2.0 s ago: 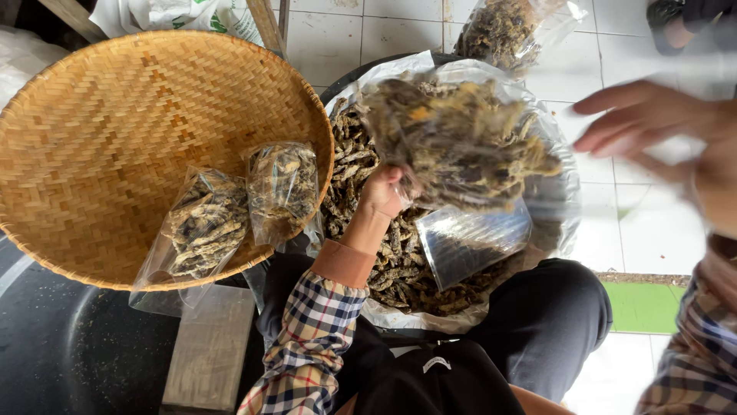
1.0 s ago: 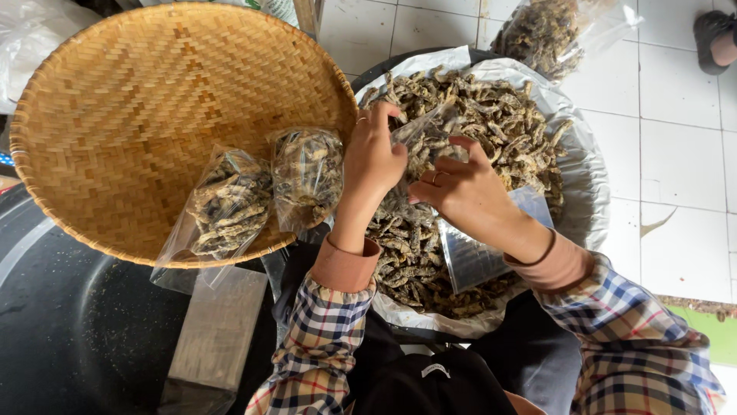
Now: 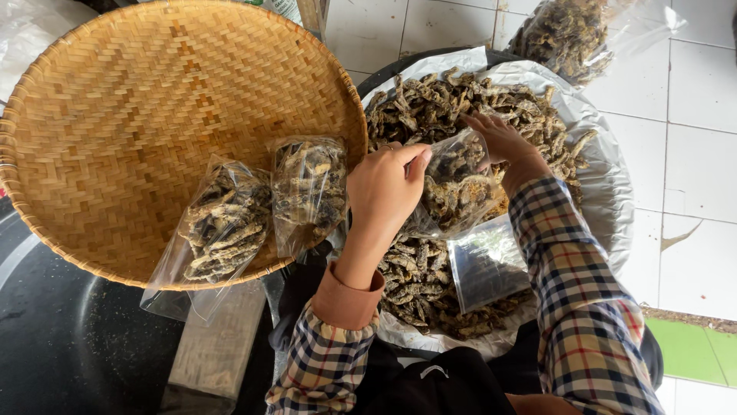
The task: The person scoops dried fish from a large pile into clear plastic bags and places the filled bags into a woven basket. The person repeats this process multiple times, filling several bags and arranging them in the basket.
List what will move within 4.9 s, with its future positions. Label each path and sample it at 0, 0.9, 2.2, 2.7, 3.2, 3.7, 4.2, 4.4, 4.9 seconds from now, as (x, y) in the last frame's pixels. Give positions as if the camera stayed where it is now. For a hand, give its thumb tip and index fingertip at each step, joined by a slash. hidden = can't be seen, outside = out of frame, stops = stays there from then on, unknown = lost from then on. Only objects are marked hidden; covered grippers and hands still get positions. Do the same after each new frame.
clear plastic bag of dried fish: (455, 184) (452, 184) (453, 189) (444, 201) (444, 194) (455, 204) (442, 207) (439, 204) (454, 195)
handful of dried fish: hidden hidden (594, 114) (480, 175) (450, 170) hidden hidden hidden hidden
left hand: (425, 153)/(427, 150) (422, 148)/(424, 145) (434, 152)/(437, 145) (429, 152)/(436, 144) (428, 155)/(438, 146) stops
right hand: (477, 175)/(463, 116) (480, 156)/(463, 140) (623, 126)/(622, 101) (500, 183)/(494, 164) (445, 196)/(446, 160) (500, 181)/(445, 193) (449, 219)/(438, 202) (442, 210)/(440, 197) (474, 171)/(476, 173)

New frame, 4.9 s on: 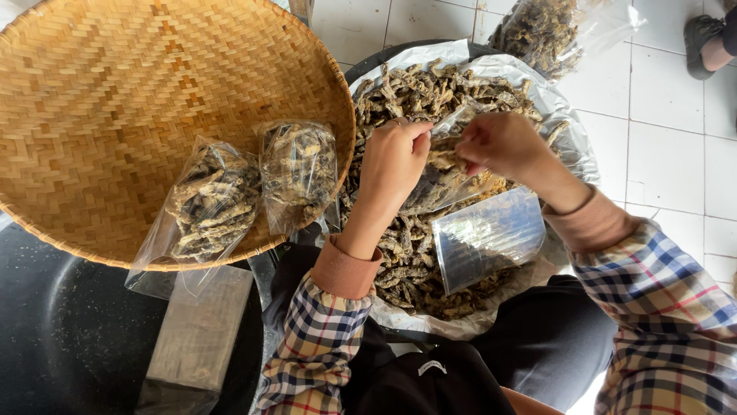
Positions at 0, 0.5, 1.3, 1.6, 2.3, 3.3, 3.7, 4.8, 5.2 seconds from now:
right hand: (461, 149)/(463, 151) (435, 171)/(446, 178) (516, 98)/(505, 99) (463, 163)/(457, 148) (540, 124)/(545, 116) (434, 157)/(434, 148) (527, 91)/(517, 85) (478, 140)/(477, 118) (502, 142)/(500, 145)

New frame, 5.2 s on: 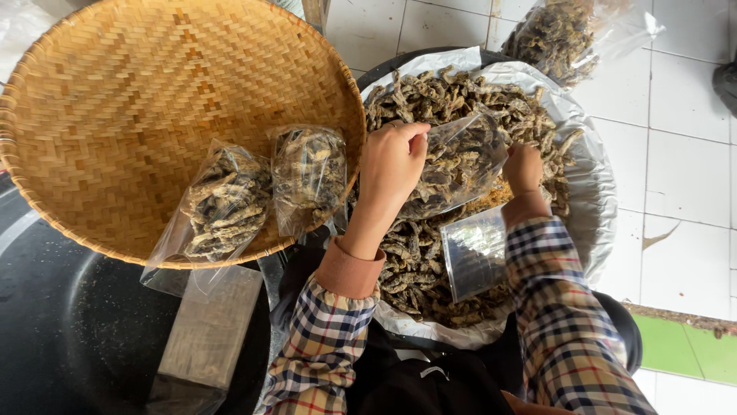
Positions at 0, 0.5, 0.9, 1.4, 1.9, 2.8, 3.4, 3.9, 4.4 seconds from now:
clear plastic bag of dried fish: (455, 164) (453, 166) (442, 161) (435, 133) (286, 36) (253, 142) stops
empty clear plastic bag: hidden hidden hidden hidden hidden hidden (508, 235) (506, 235) (525, 216)
left hand: (419, 134)/(427, 128) (421, 135)/(427, 128) (406, 127)/(414, 120) (389, 105)/(395, 89) (309, 121)/(273, 125) (462, 143)/(451, 136) (438, 220)/(433, 223) (452, 219)/(453, 221) (477, 150)/(478, 157)
right hand: (510, 148)/(508, 150) (563, 131)/(570, 134) (476, 155)/(486, 145) (488, 107)/(475, 124) (308, 30)/(299, 36) (452, 197)/(456, 190) (445, 251)/(470, 221) (457, 243)/(468, 218) (590, 229)/(591, 222)

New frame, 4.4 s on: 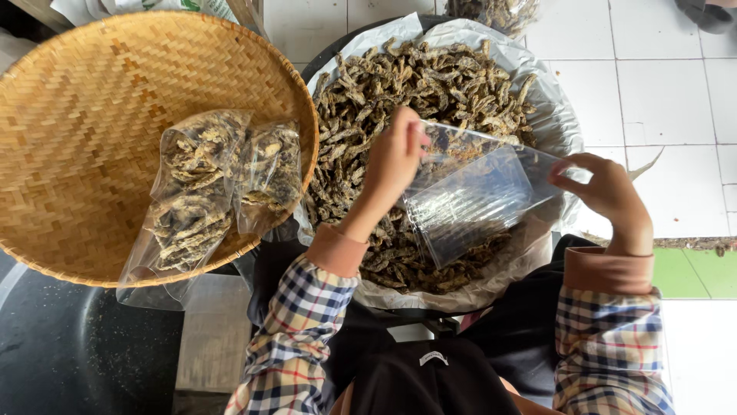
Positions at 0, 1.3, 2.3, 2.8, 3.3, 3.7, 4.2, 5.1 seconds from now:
empty clear plastic bag: (481, 179) (467, 189) (458, 195) (459, 198) (427, 151) (428, 150) (423, 150) (414, 157)
left hand: (418, 122)/(420, 129) (450, 145)/(447, 122) (450, 163)/(449, 154) (455, 162)/(452, 157) (465, 166)/(470, 166) (467, 169)/(477, 168) stops
right hand: (551, 180)/(552, 173) (504, 147)/(505, 150) (465, 161)/(465, 156) (467, 156)/(468, 153) (484, 165)/(485, 165) (484, 165)/(482, 164) stops

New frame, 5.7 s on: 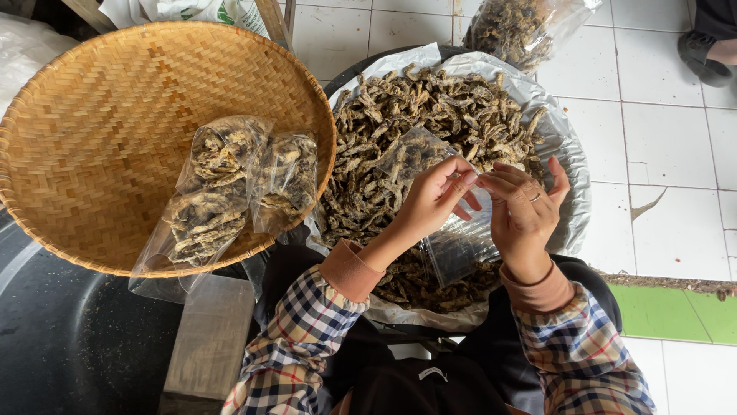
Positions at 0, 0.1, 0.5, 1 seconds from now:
empty clear plastic bag: (424, 164) (424, 164) (421, 165) (399, 191)
left hand: (474, 179)/(479, 183) (474, 180)/(479, 184) (470, 181)/(471, 184) (469, 196)/(465, 198)

